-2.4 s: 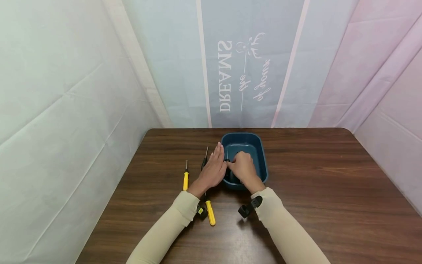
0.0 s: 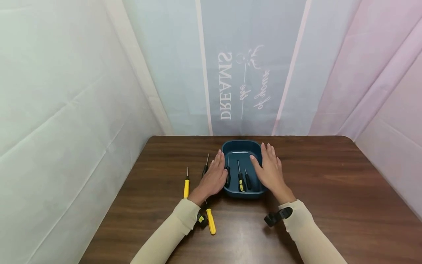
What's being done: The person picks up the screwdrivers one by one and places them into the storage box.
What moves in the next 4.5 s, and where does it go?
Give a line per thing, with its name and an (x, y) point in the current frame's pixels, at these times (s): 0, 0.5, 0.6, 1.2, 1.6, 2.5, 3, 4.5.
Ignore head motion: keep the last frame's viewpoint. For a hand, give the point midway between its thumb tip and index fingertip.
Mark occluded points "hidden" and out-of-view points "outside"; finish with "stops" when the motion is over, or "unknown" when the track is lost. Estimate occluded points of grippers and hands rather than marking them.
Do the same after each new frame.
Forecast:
left hand: (228, 162) (228, 161) (228, 160) (228, 160) (228, 161) (223, 153) (217, 149) (196, 164)

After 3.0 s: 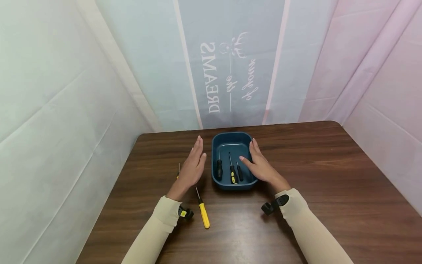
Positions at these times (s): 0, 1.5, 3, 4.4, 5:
left hand: (206, 146) (185, 162) (174, 176) (180, 185) (178, 188)

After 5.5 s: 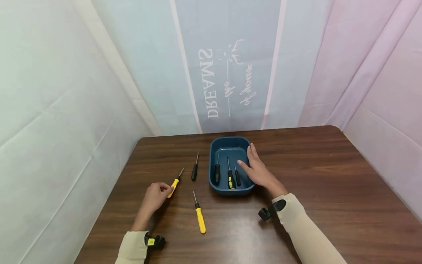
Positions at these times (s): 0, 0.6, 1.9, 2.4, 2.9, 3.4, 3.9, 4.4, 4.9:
short yellow-handled screwdriver: (176, 183) (175, 177) (181, 177) (187, 178) (189, 176) (193, 175) (197, 175) (203, 171) (209, 168)
left hand: (173, 192) (173, 186) (178, 185) (184, 186) (187, 185) (190, 184) (195, 184) (201, 180) (207, 175)

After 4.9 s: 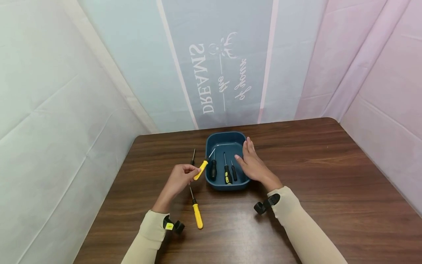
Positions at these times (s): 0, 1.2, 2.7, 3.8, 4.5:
short yellow-handled screwdriver: (204, 165) (214, 164) (221, 164) (224, 168) (226, 169)
left hand: (202, 173) (215, 173) (223, 171) (226, 174) (228, 174)

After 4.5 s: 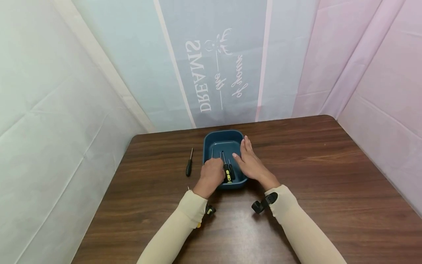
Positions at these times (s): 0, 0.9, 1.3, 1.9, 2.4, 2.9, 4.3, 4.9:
left hand: (225, 172) (227, 169) (226, 167) (220, 163) (215, 160) (209, 157) (191, 153) (189, 156)

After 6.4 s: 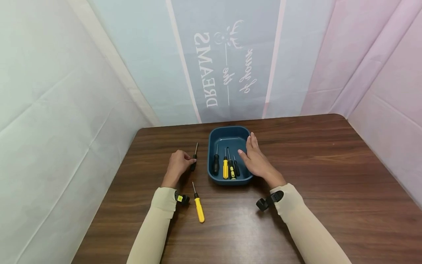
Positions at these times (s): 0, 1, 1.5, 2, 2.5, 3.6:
slim black-handled screwdriver: (194, 157) (194, 157) (195, 157) (196, 154) (199, 150) (207, 154)
left hand: (196, 162) (195, 163) (196, 164) (197, 159) (200, 156) (209, 160)

